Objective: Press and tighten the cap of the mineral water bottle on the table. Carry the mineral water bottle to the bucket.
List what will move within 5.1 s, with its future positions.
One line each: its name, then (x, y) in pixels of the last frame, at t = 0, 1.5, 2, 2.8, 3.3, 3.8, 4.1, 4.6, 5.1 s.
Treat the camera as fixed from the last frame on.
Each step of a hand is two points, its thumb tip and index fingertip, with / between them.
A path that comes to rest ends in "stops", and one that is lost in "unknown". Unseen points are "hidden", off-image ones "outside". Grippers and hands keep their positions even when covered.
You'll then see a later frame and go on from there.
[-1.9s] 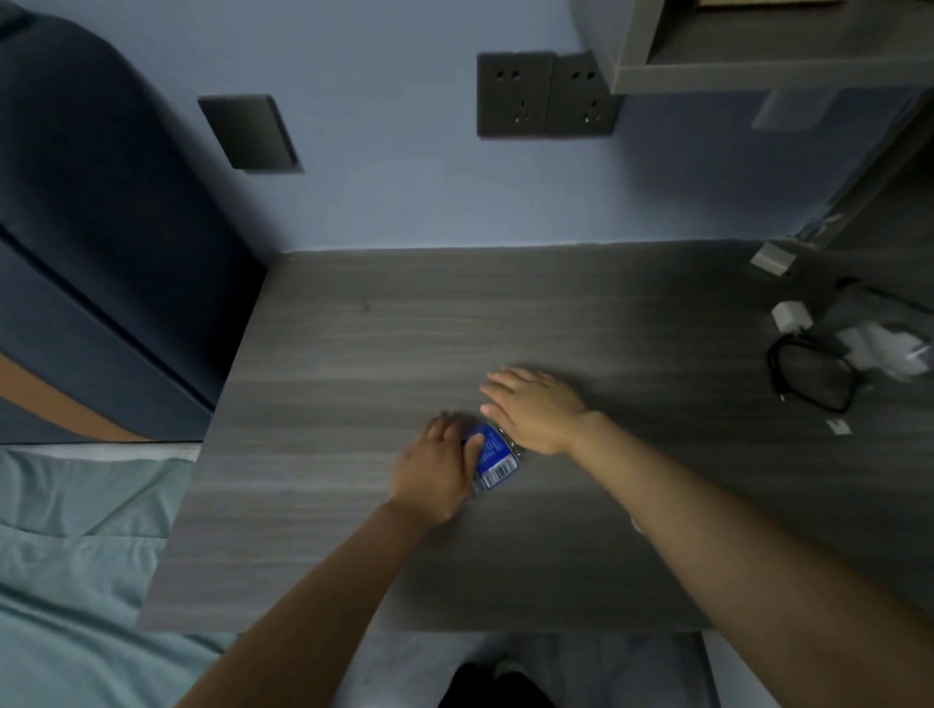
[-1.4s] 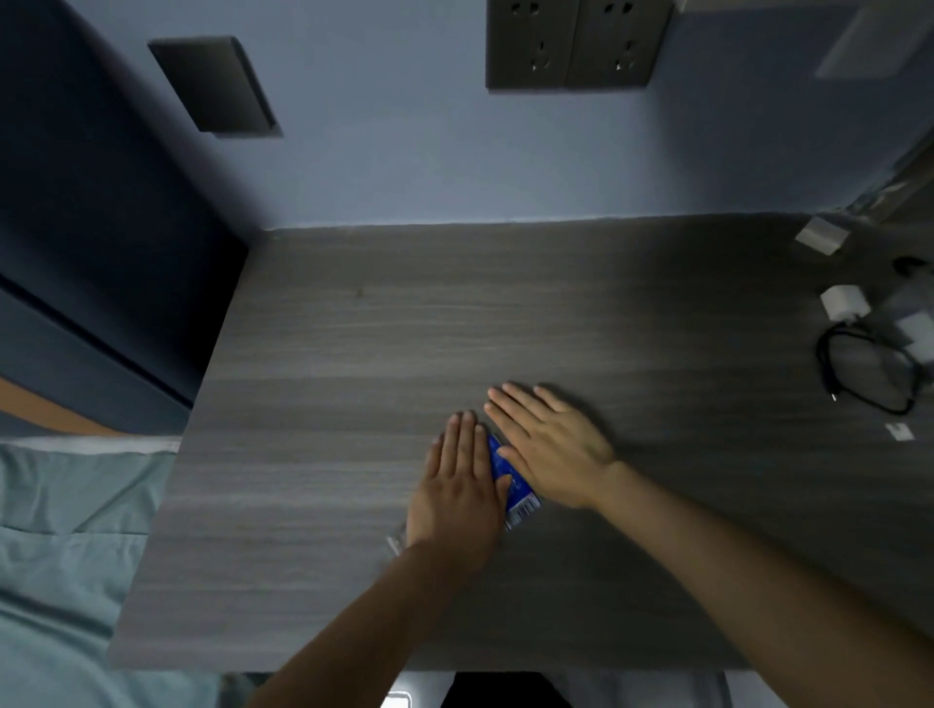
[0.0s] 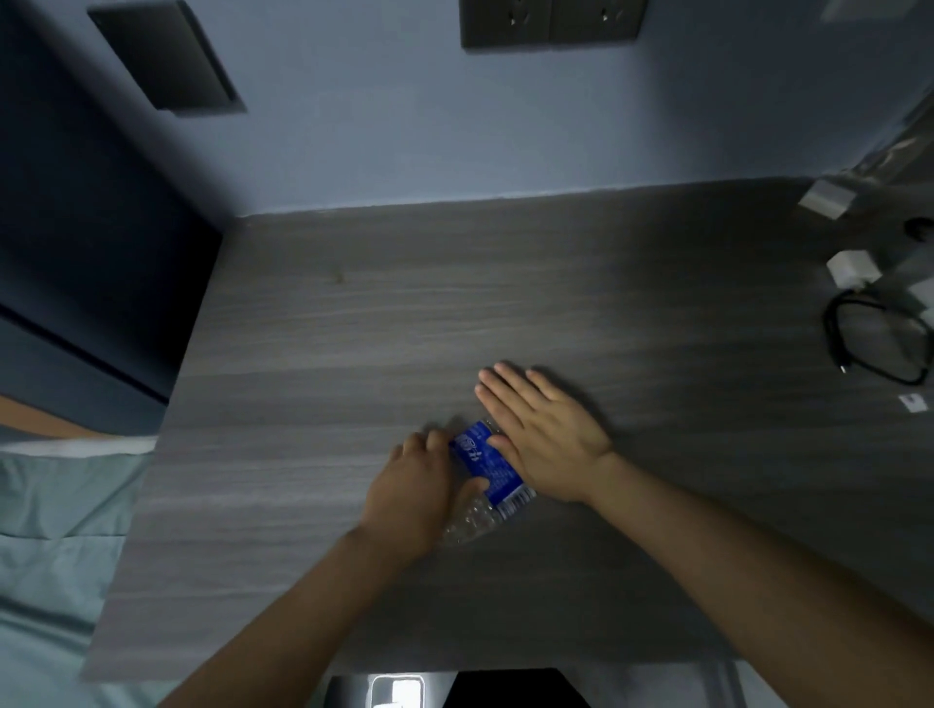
clear plastic water bottle with blue label: (489, 467) (482, 446) (457, 424) (426, 428) (417, 447) (407, 459) (407, 466) (433, 476) (582, 650)
small white bottle cap: hidden (687, 529) (585, 550) (581, 558) (573, 571) (556, 609) (560, 600) (556, 668) outside
left hand: (482, 474)/(448, 428) (485, 480)/(482, 473) (496, 467)/(498, 458) (487, 461)/(487, 456) (479, 472)/(479, 467) (467, 483)/(464, 475) (468, 494)/(465, 487) (480, 511)/(488, 513) (558, 693)/(563, 704)
right hand: (486, 432)/(479, 377) (658, 541)/(665, 499) (572, 575)/(563, 511) (538, 561)/(568, 511) (547, 562)/(557, 534) (552, 549)/(543, 583) (533, 576)/(536, 566) (543, 613)/(537, 632) outside

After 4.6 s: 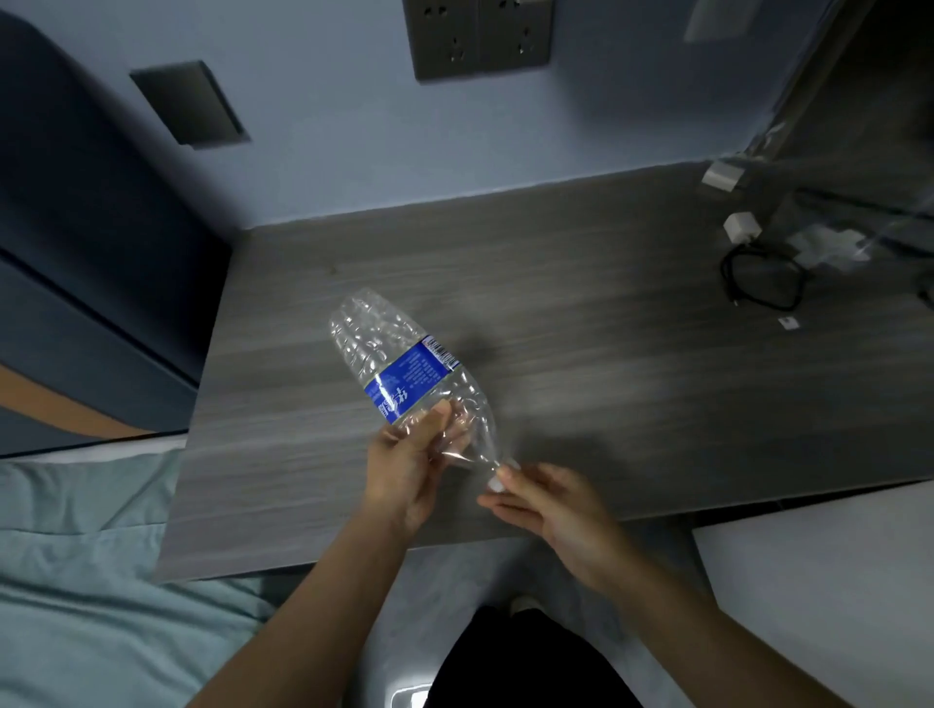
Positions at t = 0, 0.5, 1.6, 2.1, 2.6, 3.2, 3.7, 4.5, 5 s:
clear plastic water bottle with blue label: (413, 382) (527, 493) outside outside outside hidden hidden hidden hidden
small white bottle cap: (499, 480) (459, 621) outside hidden hidden hidden hidden hidden hidden
left hand: (449, 408)/(453, 404) (513, 526)/(515, 528) outside outside outside unknown
right hand: (498, 470)/(493, 478) (654, 598)/(629, 588) outside outside outside unknown

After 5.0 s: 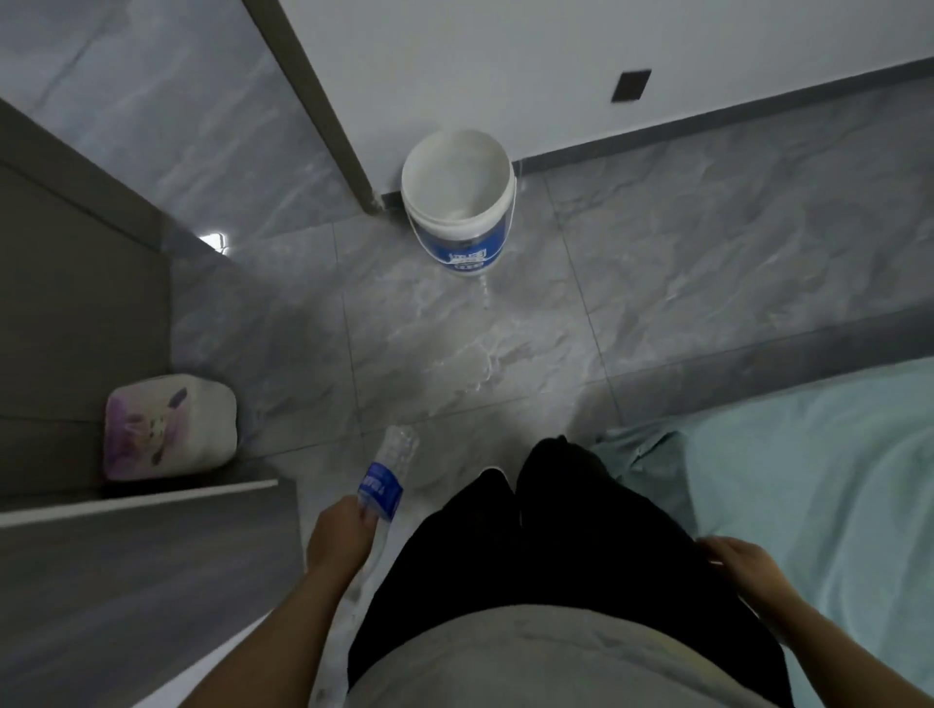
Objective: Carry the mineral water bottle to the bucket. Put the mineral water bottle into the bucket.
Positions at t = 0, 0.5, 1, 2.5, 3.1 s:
clear plastic water bottle with blue label: (379, 492) (414, 351) (389, 239) (462, 218) (463, 237)
left hand: (370, 507)/(365, 526) (406, 367)/(403, 378) (383, 256)/(378, 252) (456, 224)/(456, 227) (455, 241)/(452, 245)
right hand: (711, 549)/(700, 564) (689, 306)/(678, 323) (640, 228)/(641, 248) (504, 153)/(502, 157) (508, 155)/(504, 150)

